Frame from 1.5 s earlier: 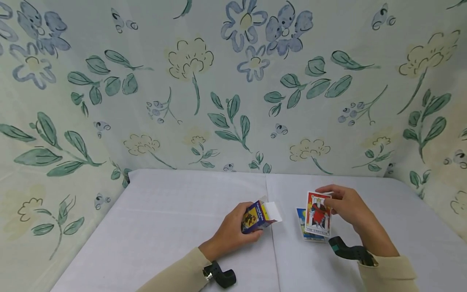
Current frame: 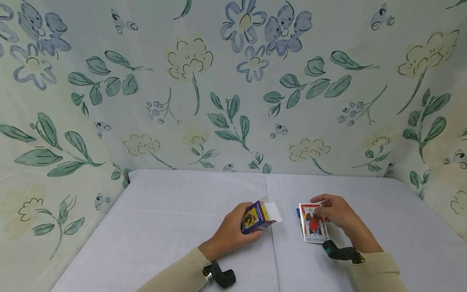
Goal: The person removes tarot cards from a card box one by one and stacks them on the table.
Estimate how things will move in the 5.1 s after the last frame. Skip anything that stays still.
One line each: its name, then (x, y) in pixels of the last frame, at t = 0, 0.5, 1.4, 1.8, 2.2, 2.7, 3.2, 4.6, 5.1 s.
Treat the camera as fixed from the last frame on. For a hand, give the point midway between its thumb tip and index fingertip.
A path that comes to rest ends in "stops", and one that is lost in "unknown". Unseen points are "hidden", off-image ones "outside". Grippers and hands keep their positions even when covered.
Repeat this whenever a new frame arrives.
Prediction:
red Emperor tarot card: (314, 223) (311, 224) (308, 226) (308, 226) (310, 225) (308, 225) (303, 220) stops
right hand: (318, 207) (317, 209) (318, 212) (321, 214) (322, 219) (320, 217) (320, 209) (279, 203) (275, 211)

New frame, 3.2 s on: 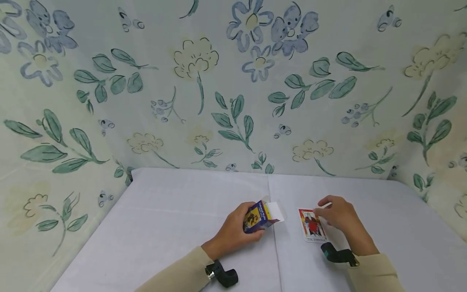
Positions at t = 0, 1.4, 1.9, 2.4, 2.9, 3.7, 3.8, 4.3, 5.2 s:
yellow Empress tarot card: hidden hidden hidden hidden (269, 214) (275, 215) (276, 214) (279, 212) (291, 203)
right hand: (323, 210) (283, 204) (279, 211) (277, 215) (277, 216) (283, 212) (284, 212) (290, 206) (308, 191)

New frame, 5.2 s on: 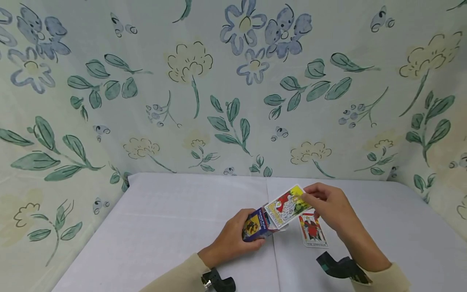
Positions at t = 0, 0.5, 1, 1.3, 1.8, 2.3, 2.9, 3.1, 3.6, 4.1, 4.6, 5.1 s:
yellow Empress tarot card: (288, 206) (299, 203) (302, 204) (307, 204) (317, 211) (317, 213) (317, 218) (317, 221) (316, 225) stops
right hand: (306, 194) (315, 185) (317, 185) (320, 188) (325, 190) (324, 194) (325, 202) (324, 205) (322, 210) (320, 214) stops

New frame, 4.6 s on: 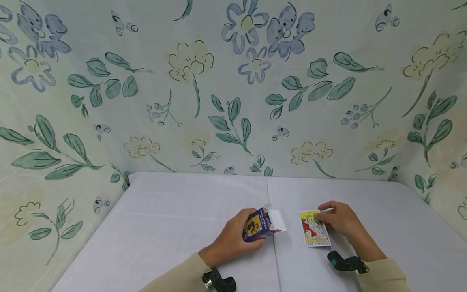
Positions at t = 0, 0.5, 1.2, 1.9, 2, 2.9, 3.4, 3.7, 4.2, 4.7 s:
yellow Empress tarot card: (314, 228) (316, 227) (318, 228) (319, 228) (318, 229) (308, 236) stops
right hand: (323, 214) (324, 215) (324, 217) (323, 217) (323, 217) (322, 212) (311, 205) (304, 205) (290, 208) (281, 211)

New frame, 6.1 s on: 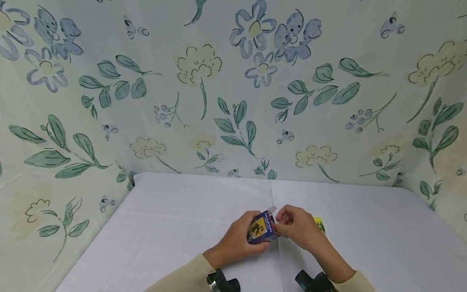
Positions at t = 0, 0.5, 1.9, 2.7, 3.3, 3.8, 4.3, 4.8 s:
blue High Priestess tarot card: (272, 221) (275, 219) (291, 214) (307, 209) (319, 213) (326, 219) (323, 219) (322, 223)
right hand: (280, 224) (281, 222) (309, 205) (324, 199) (330, 198) (333, 200) (333, 203) (330, 209)

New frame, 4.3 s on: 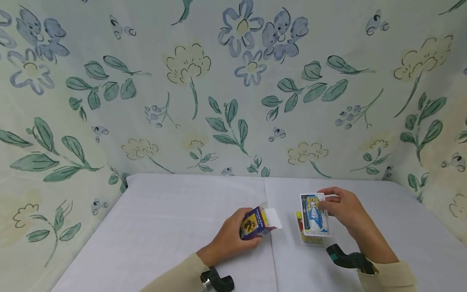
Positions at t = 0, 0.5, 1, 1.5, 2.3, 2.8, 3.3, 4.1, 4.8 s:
blue High Priestess tarot card: (314, 214) (313, 218) (313, 223) (311, 225) stops
right hand: (323, 199) (321, 204) (321, 210) (320, 213) (321, 217) (321, 218) (321, 219) (322, 216) (307, 206)

